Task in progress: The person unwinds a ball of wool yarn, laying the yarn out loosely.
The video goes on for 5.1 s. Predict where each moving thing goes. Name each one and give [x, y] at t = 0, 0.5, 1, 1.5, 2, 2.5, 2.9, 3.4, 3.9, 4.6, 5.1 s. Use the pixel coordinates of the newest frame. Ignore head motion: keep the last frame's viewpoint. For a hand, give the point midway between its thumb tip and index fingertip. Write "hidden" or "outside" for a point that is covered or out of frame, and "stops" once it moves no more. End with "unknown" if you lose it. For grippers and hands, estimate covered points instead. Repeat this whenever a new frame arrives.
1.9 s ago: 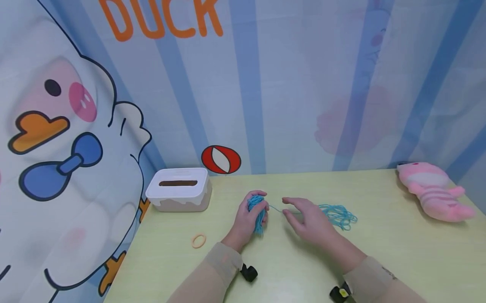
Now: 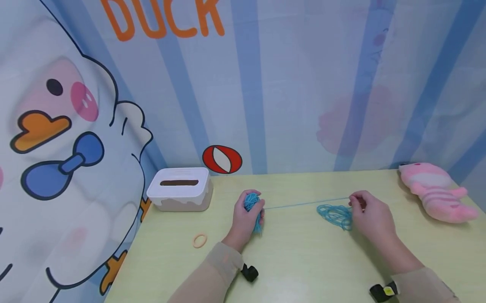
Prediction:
right hand: [341, 194] [341, 204] [334, 192] [276, 200] [275, 201] [300, 194] [325, 192] [343, 200] [336, 197] [272, 201] [277, 200]

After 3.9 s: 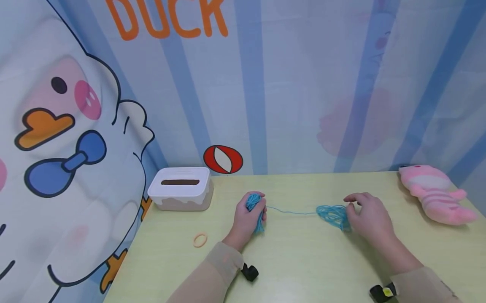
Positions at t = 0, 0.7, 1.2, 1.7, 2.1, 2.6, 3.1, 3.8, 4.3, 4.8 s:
right hand: [336, 199] [273, 202] [278, 200] [300, 194] [319, 193] [344, 198] [346, 199] [275, 202] [275, 205] [308, 193]

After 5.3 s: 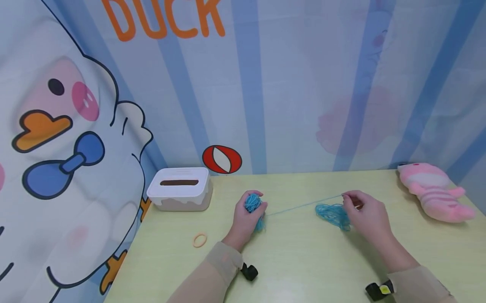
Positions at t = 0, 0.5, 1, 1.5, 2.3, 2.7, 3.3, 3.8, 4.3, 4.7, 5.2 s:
right hand: [334, 193] [345, 204] [327, 195] [271, 206] [305, 196] [326, 194] [347, 196] [339, 198] [282, 202] [271, 208] [288, 195]

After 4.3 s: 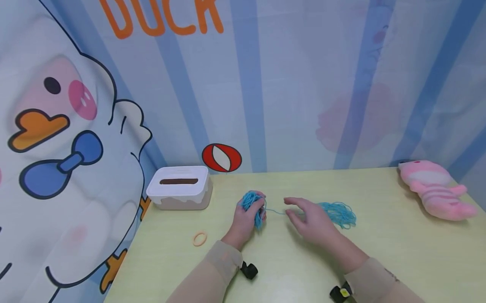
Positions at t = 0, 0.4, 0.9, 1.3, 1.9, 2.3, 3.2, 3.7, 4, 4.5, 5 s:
right hand: [282, 201] [271, 207] [288, 194] [304, 192] [324, 193] [335, 192] [331, 194] [270, 209] [275, 208] [302, 197] [323, 192]

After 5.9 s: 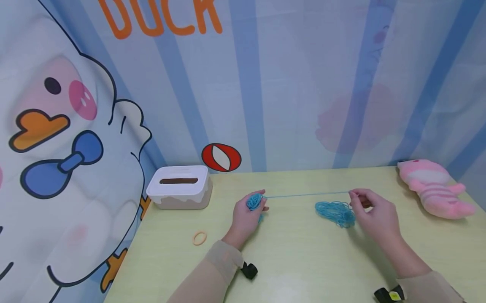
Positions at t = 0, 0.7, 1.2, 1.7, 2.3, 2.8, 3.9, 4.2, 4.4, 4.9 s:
left hand: [263, 191] [260, 189] [255, 191] [256, 192] [259, 190] [262, 191] [255, 188] stops
right hand: [341, 192] [344, 198] [341, 202] [290, 195] [267, 198] [288, 185] [343, 193] [339, 198] [321, 198] [267, 208]

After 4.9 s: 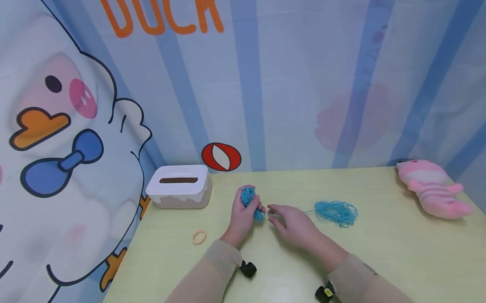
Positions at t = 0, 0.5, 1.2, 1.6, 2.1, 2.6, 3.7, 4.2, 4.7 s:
right hand: [267, 208] [272, 203] [297, 193] [329, 191] [347, 202] [311, 199] [277, 197] [307, 189] [340, 193]

